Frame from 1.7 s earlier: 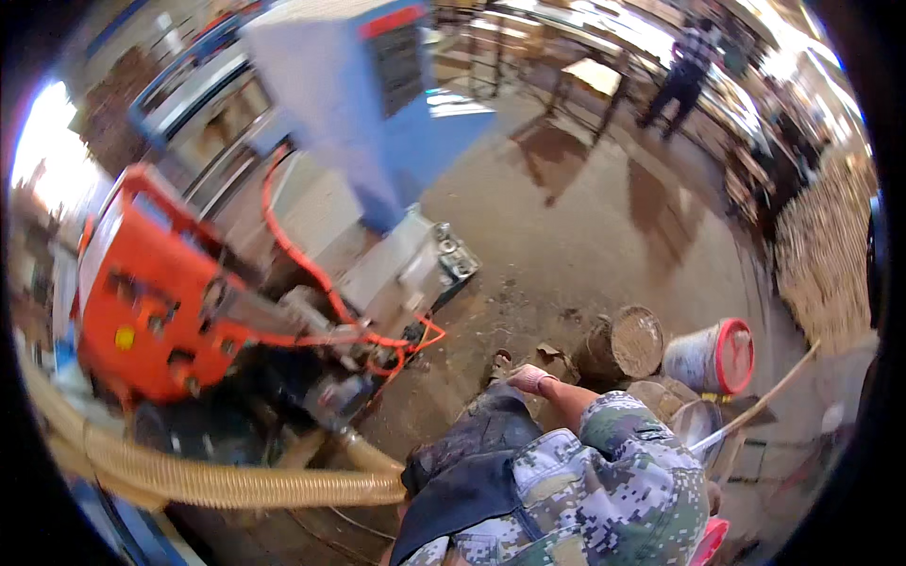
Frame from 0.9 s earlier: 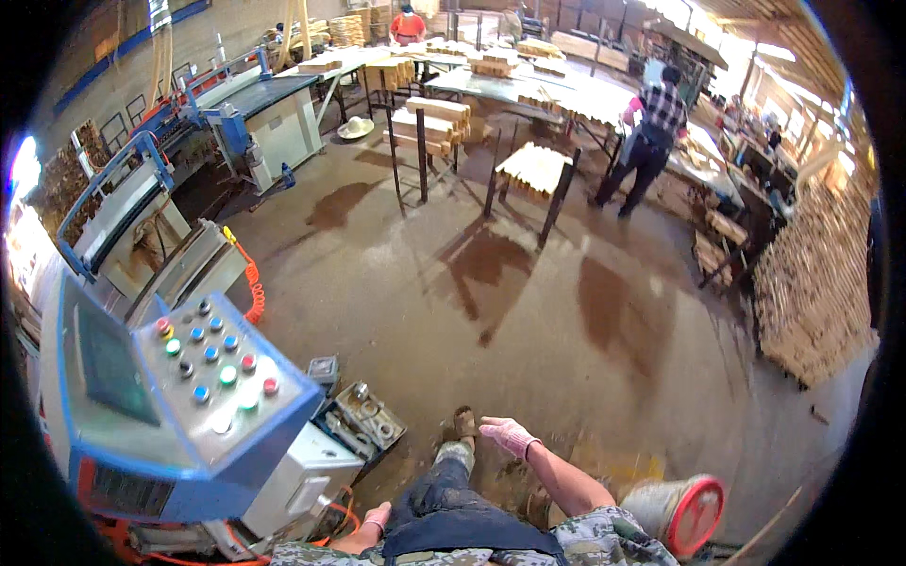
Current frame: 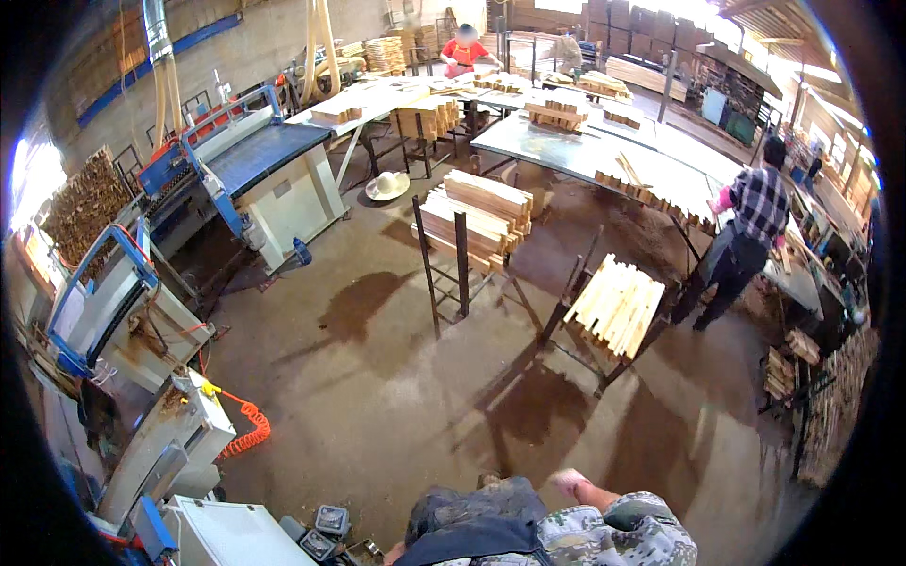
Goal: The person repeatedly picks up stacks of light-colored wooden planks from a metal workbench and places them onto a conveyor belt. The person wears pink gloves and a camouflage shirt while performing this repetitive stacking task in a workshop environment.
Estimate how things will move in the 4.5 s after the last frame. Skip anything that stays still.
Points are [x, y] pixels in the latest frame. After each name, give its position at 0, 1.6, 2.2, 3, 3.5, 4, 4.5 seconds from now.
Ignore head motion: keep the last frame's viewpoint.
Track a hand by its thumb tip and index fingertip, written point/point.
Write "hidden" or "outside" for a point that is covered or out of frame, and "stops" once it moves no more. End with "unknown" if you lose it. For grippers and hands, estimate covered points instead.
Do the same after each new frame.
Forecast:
bundle of light wooden planks: [335, 112] [335, 112] [335, 112] [280, 138] [234, 173] [238, 162] hidden
left hand: [412, 539]/[415, 541] [317, 207]/[323, 212] [336, 126]/[328, 128] [286, 148]/[271, 153] [250, 176]/[233, 178] [253, 169]/[240, 176] [371, 121]/[375, 124]
right hand: [559, 490]/[560, 489] [376, 162]/[383, 164] [358, 105]/[363, 110] [290, 142]/[290, 145] [239, 182]/[246, 186] [290, 153]/[293, 156] [391, 132]/[391, 139]

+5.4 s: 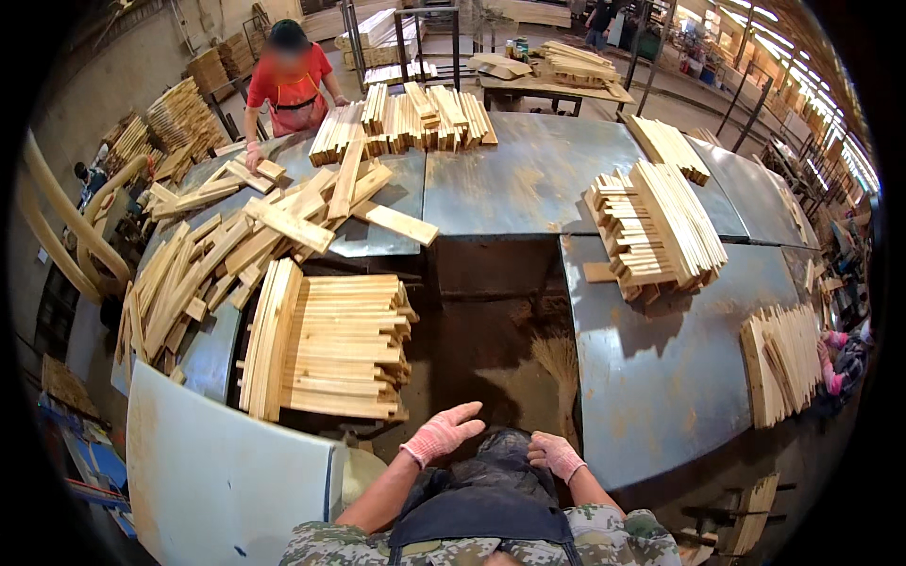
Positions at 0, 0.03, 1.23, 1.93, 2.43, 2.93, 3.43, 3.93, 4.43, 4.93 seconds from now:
small bunch of narrow wooden planks: [420, 102] [420, 102] [420, 102] [423, 98] [429, 118] [430, 115] [470, 130] [585, 164] [639, 206] [635, 209]
left hand: [483, 426]/[478, 406] [486, 417]/[482, 399] [438, 131]/[412, 119] [432, 128]/[414, 118] [433, 142]/[424, 151] [437, 144]/[424, 150] [472, 151]/[469, 161] [580, 185]/[578, 190] [639, 230]/[641, 238] [623, 229]/[627, 238]
right hand: [534, 437]/[530, 439] [535, 428]/[531, 430] [465, 149]/[474, 147] [446, 130]/[456, 129] [438, 132]/[438, 142] [426, 133]/[441, 123] [475, 158]/[492, 147] [589, 185]/[593, 193] [645, 230]/[651, 234] [632, 245]/[642, 228]

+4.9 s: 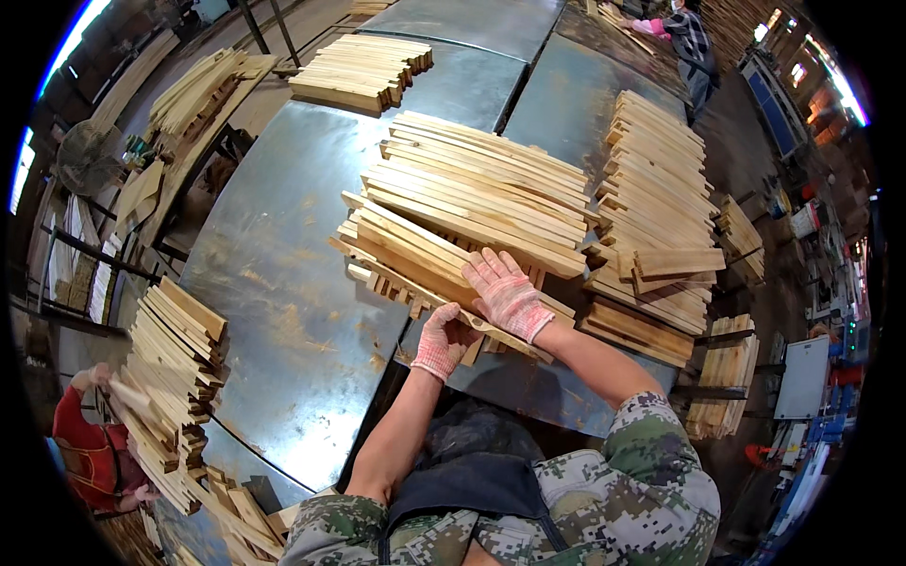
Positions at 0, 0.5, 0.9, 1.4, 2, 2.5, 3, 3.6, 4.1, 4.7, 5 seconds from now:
small bunch of narrow wooden planks: [443, 275] [435, 276] [433, 274] [459, 252] [425, 245] stops
single wooden plank: hidden [442, 261] [468, 252] [499, 193] [379, 308] [368, 505] outside outside outside stops
left hand: [454, 306]/[463, 296] [452, 309]/[460, 300] [450, 310]/[458, 300] [493, 262]/[497, 276] [435, 335]/[444, 336] [382, 529]/[360, 537] outside outside [285, 512]/[274, 514] [209, 414]/[206, 434] [204, 413]/[202, 426]
right hand: [478, 301]/[467, 266] [474, 305]/[457, 274] [477, 299]/[464, 257] [551, 261]/[555, 200] [452, 352]/[428, 295] [396, 475]/[362, 475] [364, 553]/[337, 551] [375, 495]/[358, 484] [268, 368]/[267, 344] [215, 312]/[221, 306] [208, 338]/[209, 325]

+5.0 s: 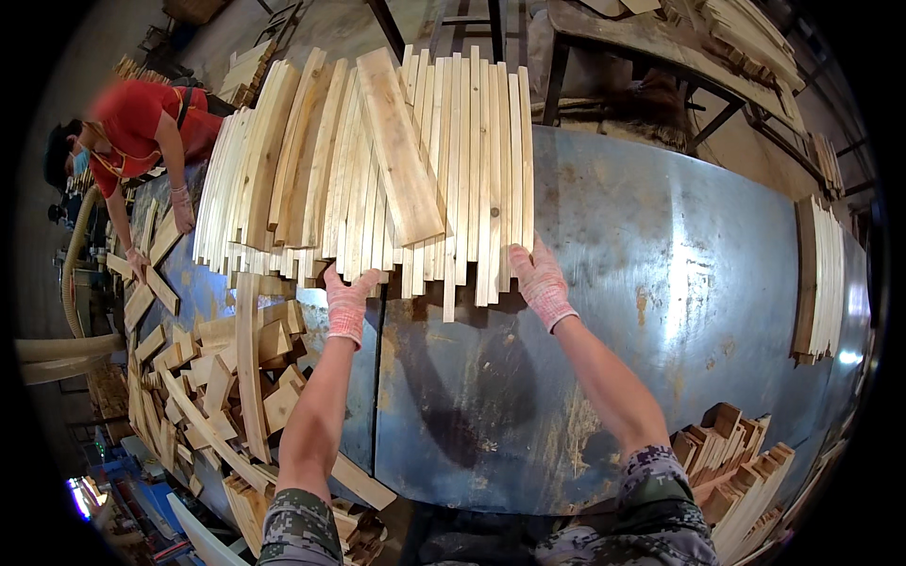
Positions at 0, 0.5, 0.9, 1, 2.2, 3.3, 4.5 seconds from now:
wide batch of wooden planks: [446, 170] [466, 180] [503, 324] [506, 362] [485, 508] outside outside
broad flat wooden plank: [401, 147] [427, 154] [457, 301] [459, 338] [452, 496] outside outside
left hand: [378, 271]/[350, 259] [416, 235]/[380, 221] [449, 401]/[415, 368] [451, 434]/[418, 401] [435, 511]/[429, 477] outside outside
right hand: [515, 246]/[530, 227] [542, 194]/[559, 203] [580, 372]/[588, 370] [582, 405]/[589, 402] [581, 499]/[573, 484] outside outside

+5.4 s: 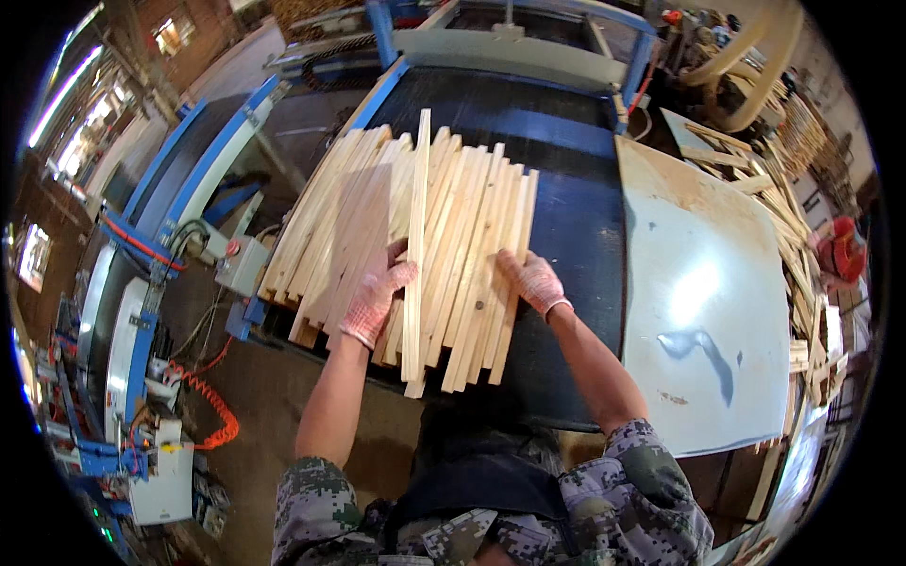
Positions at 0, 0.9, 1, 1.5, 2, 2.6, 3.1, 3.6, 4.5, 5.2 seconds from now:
wide batch of wooden planks: [456, 255] [496, 270] [492, 265] [519, 277] hidden hidden hidden hidden hidden hidden
broad flat wooden plank: [416, 252] [489, 253] [489, 253] hidden hidden hidden hidden hidden hidden hidden
left hand: [417, 265]/[415, 241] [483, 309]/[483, 283] [467, 311]/[467, 285] [491, 322]/[497, 293] [673, 489]/[679, 477] [680, 545]/[678, 543] outside outside outside outside
right hand: [503, 252]/[518, 261] [514, 290]/[522, 281] [517, 287]/[520, 279] [542, 366]/[528, 349] [636, 506]/[624, 499] outside/[605, 560] outside outside outside outside

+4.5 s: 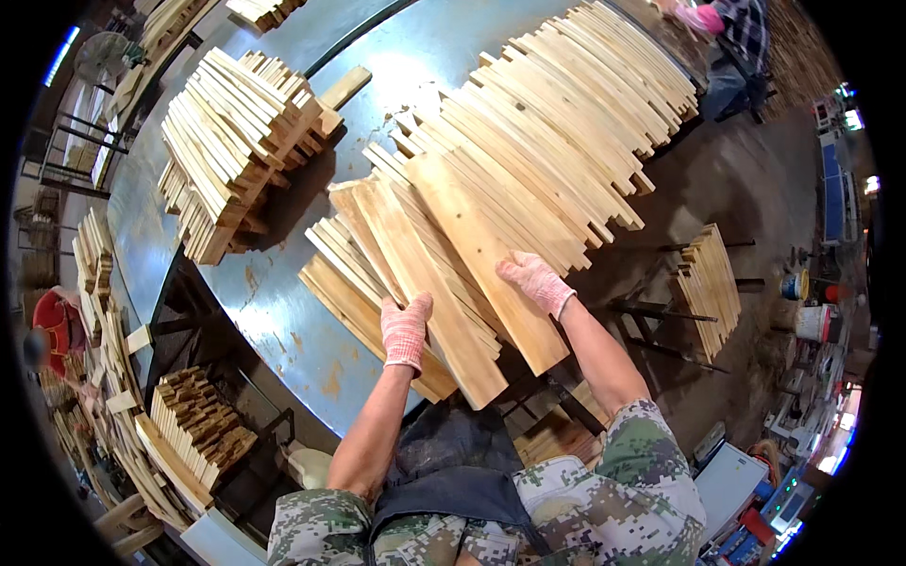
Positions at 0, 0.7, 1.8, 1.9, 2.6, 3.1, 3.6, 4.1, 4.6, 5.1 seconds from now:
small stack of broad wooden planks: [446, 276] [444, 269] [445, 272] [449, 273] [554, 474] [598, 495] [604, 452] [611, 445] hidden hidden
wide batch of wooden planks: [411, 276] [411, 276] [411, 276] [411, 276] [411, 276] [411, 276] [411, 276] [411, 276] [440, 257] [404, 268]
left hand: [428, 294]/[414, 295] [468, 294]/[430, 285] [453, 296]/[443, 288] [448, 297]/[444, 292] [380, 413]/[386, 399] [398, 436]/[400, 422] [412, 432]/[408, 418] [412, 342]/[410, 341] [423, 331]/[411, 334] [343, 339]/[327, 326]
right hand: [498, 265]/[498, 266] [483, 269]/[475, 283] [461, 297]/[481, 264] [455, 297]/[482, 255] [535, 475]/[598, 442] [585, 490]/[622, 488] [598, 442]/[617, 446] [562, 331]/[581, 313] [578, 229]/[581, 225] [525, 258]/[523, 245]

